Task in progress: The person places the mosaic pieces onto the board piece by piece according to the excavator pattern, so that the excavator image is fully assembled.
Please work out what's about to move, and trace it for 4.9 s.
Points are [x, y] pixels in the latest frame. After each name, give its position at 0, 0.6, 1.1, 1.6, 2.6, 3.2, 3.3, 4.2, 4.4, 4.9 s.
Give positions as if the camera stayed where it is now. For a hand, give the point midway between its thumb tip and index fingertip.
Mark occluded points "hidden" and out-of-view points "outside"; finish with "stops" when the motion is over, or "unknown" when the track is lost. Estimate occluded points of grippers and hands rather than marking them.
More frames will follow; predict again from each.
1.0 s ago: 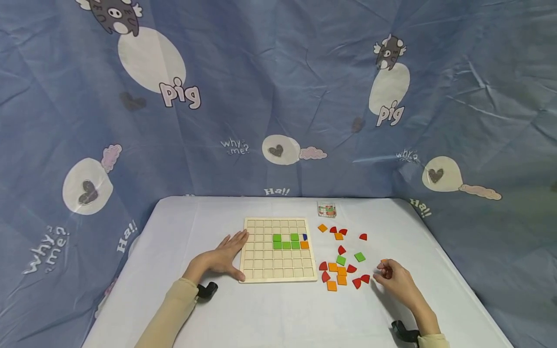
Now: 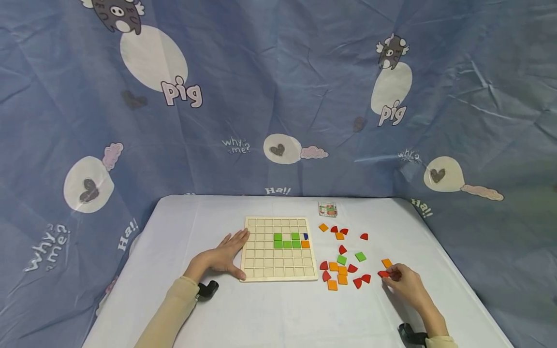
red quarter-circle tile: [383, 275] [331, 252] [290, 236] stops
red quarter-circle tile: [365, 237] [365, 237] [365, 237] [365, 237] [365, 237] [365, 237] [365, 237] [364, 236] [362, 236] [326, 239]
right hand: [380, 276] [326, 254] [286, 237] [281, 237] [280, 237] [323, 231] [335, 232] [359, 238] [356, 238] [320, 241]

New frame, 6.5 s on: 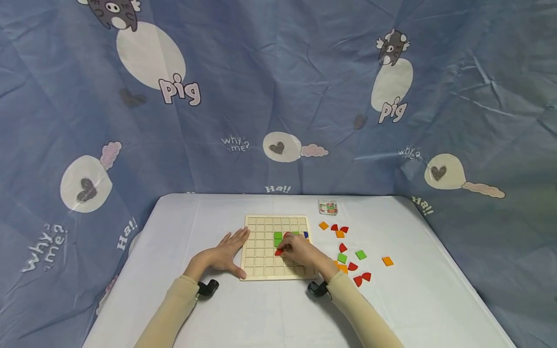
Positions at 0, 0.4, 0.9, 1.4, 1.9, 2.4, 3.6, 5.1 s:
orange square tile: [344, 269] [344, 269] [344, 269] [344, 269] [344, 269] [344, 269] [343, 271] [298, 256]
right hand: [273, 252] [291, 248] [338, 254] [356, 258] [340, 258] [337, 258] [338, 271] [293, 258]

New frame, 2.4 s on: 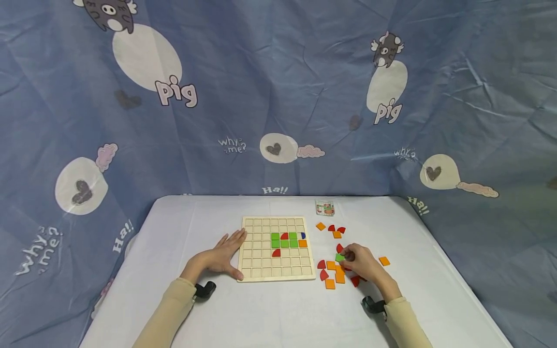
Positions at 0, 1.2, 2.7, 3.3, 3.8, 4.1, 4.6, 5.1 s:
orange square tile: [339, 271] [340, 271] [295, 257] [284, 253] stops
right hand: [334, 259] [335, 271] [290, 259] [279, 253] [278, 254] [278, 253] [278, 253] [304, 229]

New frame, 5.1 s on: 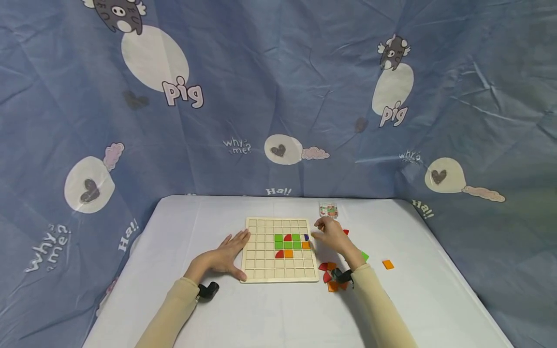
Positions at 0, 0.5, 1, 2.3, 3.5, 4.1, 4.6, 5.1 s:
orange square tile: [324, 228] [323, 228] [324, 231] [298, 254] stops
right hand: [307, 231] [317, 229] [318, 232] [292, 255] [328, 261] [335, 286] [335, 281] [336, 280]

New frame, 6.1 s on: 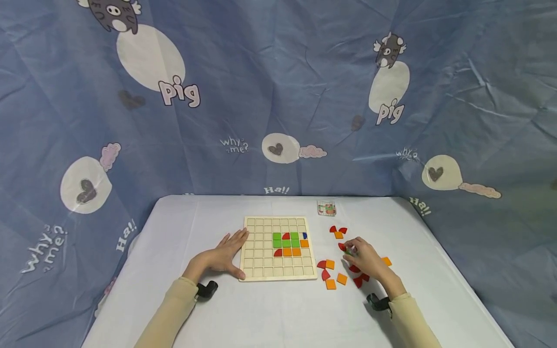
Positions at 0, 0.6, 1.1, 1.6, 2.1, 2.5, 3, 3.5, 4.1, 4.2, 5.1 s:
red quarter-circle tile: [342, 247] [339, 247] [338, 248] [335, 246] [328, 246] [310, 254] [305, 252] stops
right hand: [338, 252] [333, 248] [332, 245] [327, 248] [320, 248] [303, 255] [298, 253] [298, 252] [298, 253] [299, 253] [325, 229]

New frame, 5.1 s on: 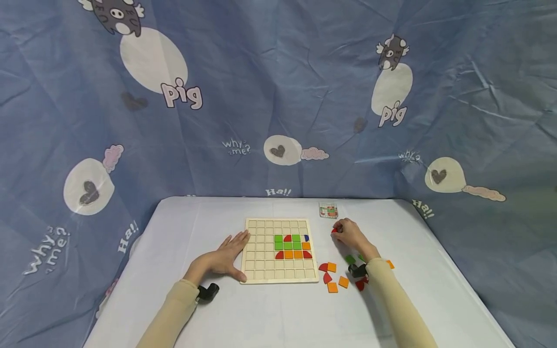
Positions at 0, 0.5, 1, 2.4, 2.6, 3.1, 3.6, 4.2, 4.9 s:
red quarter-circle tile: [334, 231] [329, 238] [328, 239] [331, 244] [330, 245] [321, 250] [308, 266] stops
right hand: [327, 231] [322, 237] [322, 235] [324, 245] [323, 247] [314, 251] [302, 268] [303, 264] [307, 261]

